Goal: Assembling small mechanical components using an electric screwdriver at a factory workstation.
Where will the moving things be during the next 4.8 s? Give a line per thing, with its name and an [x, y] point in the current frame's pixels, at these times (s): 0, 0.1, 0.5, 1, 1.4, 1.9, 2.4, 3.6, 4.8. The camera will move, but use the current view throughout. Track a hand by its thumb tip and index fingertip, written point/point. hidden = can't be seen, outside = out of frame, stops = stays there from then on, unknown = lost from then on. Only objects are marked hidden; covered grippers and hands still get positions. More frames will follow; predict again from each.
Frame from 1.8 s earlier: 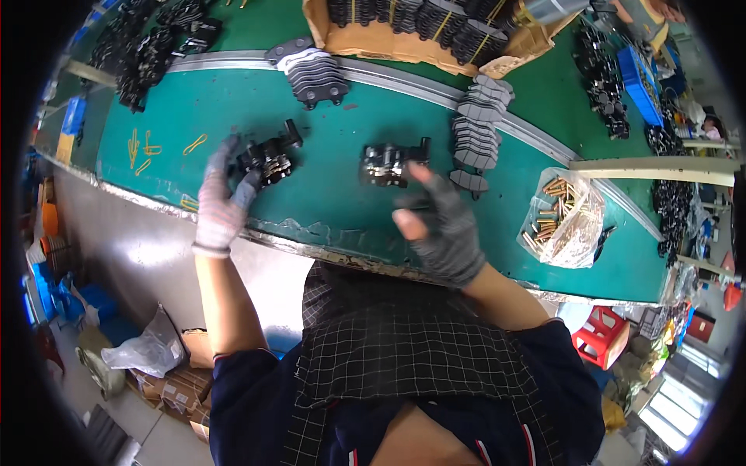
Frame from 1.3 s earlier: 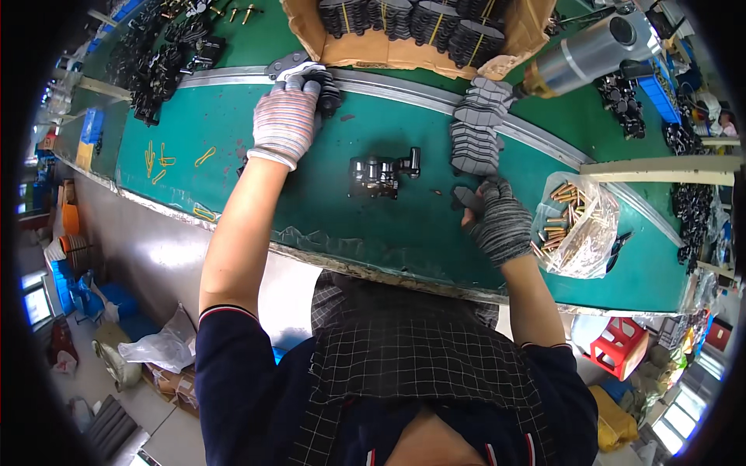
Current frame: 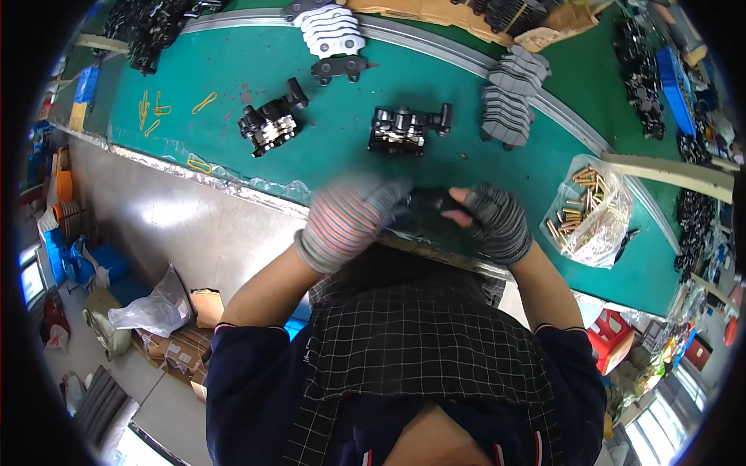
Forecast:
black brake caliper: [402, 128] [402, 128] [414, 120] [408, 81] [469, 188] [453, 191] [435, 168] [435, 173] [447, 172]
silver power screwdriver: [649, 62] [649, 62] [649, 62] [649, 62] [649, 62] [649, 62] [649, 62] [577, 130] [597, 234]
gray brake pad: [434, 204] [415, 169] hidden hidden hidden hidden hidden hidden hidden
brake pad with two holes: [420, 198] [408, 164] hidden hidden hidden hidden hidden hidden hidden
brass pin bolt: hidden hidden hidden hidden hidden [478, 191] [444, 157] [439, 159] hidden
brass pin bolt: hidden hidden hidden hidden hidden hidden [460, 196] [444, 204] hidden
left hand: [396, 208]/[400, 181] [382, 181]/[383, 155] [401, 161]/[406, 140] [410, 91]/[403, 59] [462, 166]/[466, 155] [436, 153]/[459, 158] [415, 126]/[449, 134] stops
right hand: [445, 210]/[451, 186] [432, 186]/[440, 161] [417, 159]/[425, 135] [551, 191]/[551, 179] [568, 177]/[565, 159] [487, 203]/[498, 189] [463, 200]/[476, 177] [623, 167]/[533, 43] [624, 307]/[573, 163]

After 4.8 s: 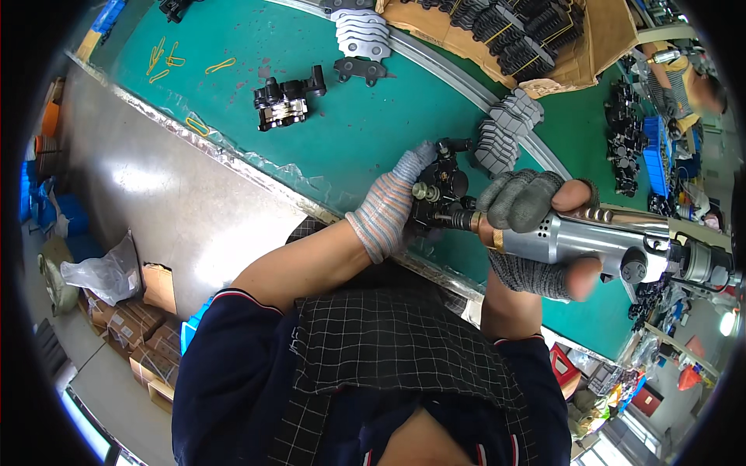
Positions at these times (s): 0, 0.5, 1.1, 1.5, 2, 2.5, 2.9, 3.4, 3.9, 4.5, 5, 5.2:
black brake caliper: [441, 189] [328, 33] hidden hidden hidden hidden hidden hidden hidden hidden hidden hidden
black brake caliper: [283, 101] [283, 101] [283, 101] [283, 101] [304, 92] [449, 155] [451, 149] [451, 149] [468, 130] [472, 216] [461, 217] [467, 218]
silver power screwdriver: [577, 243] [605, 117] stops
brake pad with two holes: [360, 70] [360, 70] [360, 70] [403, 144] [436, 188] [437, 203] [425, 201] [441, 162] hidden hidden hidden hidden
gray brake pad: [494, 168] [494, 168] [491, 169] [467, 175] [436, 195] [437, 208] [425, 206] [439, 168] hidden hidden hidden hidden
brass pin bolt: hidden hidden hidden hidden hidden hidden hidden hidden hidden hidden [523, 221] [481, 207]
left hand: [421, 140]/[447, 162] outside/[342, 7] [343, 64]/[353, 39] [381, 141]/[389, 123] [313, 110]/[317, 77] [445, 153]/[467, 124] [398, 210]/[407, 187] [409, 170]/[422, 151] [442, 132]/[464, 108] [461, 210]/[452, 182] [450, 177]/[461, 187] [457, 173]/[472, 183]
right hand: [596, 305]/[563, 189] [632, 207]/[647, 171] [494, 185]/[506, 167] [468, 191]/[482, 172] [435, 209]/[447, 186] [437, 217]/[445, 197] [437, 221]/[446, 201] [444, 184]/[460, 169] [510, 206]/[512, 197] [548, 221]/[549, 215] [525, 221]/[532, 215] [487, 216]/[499, 210]

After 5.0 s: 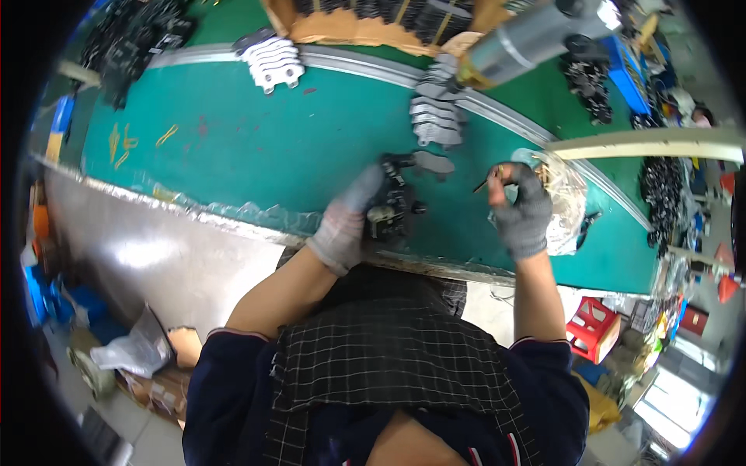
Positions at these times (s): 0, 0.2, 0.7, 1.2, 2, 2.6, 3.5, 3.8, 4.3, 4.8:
black brake caliper: [393, 202] [396, 200] [373, 184] [369, 192] [351, 184] [366, 196] [366, 193] [359, 196] [354, 160] [179, 46]
silver power screwdriver: [530, 41] [530, 41] [530, 41] [530, 41] [476, 117] [508, 153] [474, 191] [471, 185] [526, 3] [519, 19]
brass pin bolt: [485, 182] [422, 184] [391, 176] [379, 182] [367, 176] [376, 184] hidden hidden hidden hidden
brass pin bolt: hidden hidden [399, 212] [389, 224] [370, 216] [380, 226] hidden hidden hidden hidden
left hand: [373, 165]/[404, 170] [376, 159]/[412, 162] [363, 145]/[397, 152] [351, 149]/[385, 154] [333, 143]/[379, 156] [349, 149]/[395, 163] [344, 149]/[389, 159] [340, 150]/[382, 153] [352, 173]/[344, 134] [167, 36]/[187, 36]
right hand: [487, 181]/[493, 172] [432, 190]/[441, 179] [413, 228]/[402, 210] [580, 37]/[615, 24] [481, 141]/[393, 44] [500, 180]/[441, 100] [501, 264]/[428, 146] [464, 249]/[399, 146] [485, 88]/[496, 53] [534, 43]/[525, 41]

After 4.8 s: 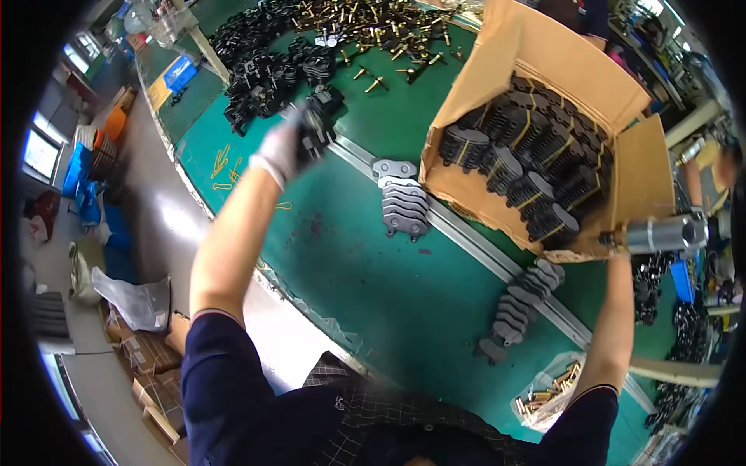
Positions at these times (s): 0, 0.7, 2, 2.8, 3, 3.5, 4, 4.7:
black brake caliper: hidden [321, 91] [338, 263] [347, 296] stops
black brake caliper: hidden hidden [406, 309] [439, 326] stops
gray brake pad: [492, 349] [492, 349] [492, 349] [489, 342] [487, 347] [455, 384] [448, 361] [453, 348]
brake pad with two holes: [404, 225] [404, 225] [404, 225] [399, 219] [397, 229] [443, 372] [442, 352] [447, 339]
left hand: [306, 101]/[324, 110] [328, 103]/[310, 91] [318, 257]/[321, 239] [377, 223]/[388, 199] [374, 236]/[382, 213] [429, 369]/[440, 359] [432, 347]/[442, 320] [426, 349]/[432, 330]
right hand: [612, 227]/[605, 222] [582, 226]/[584, 221] [410, 316]/[416, 281] [486, 352]/[500, 338] [485, 352]/[498, 336] [448, 378]/[456, 363] [447, 364]/[459, 350] [464, 353]/[473, 338]

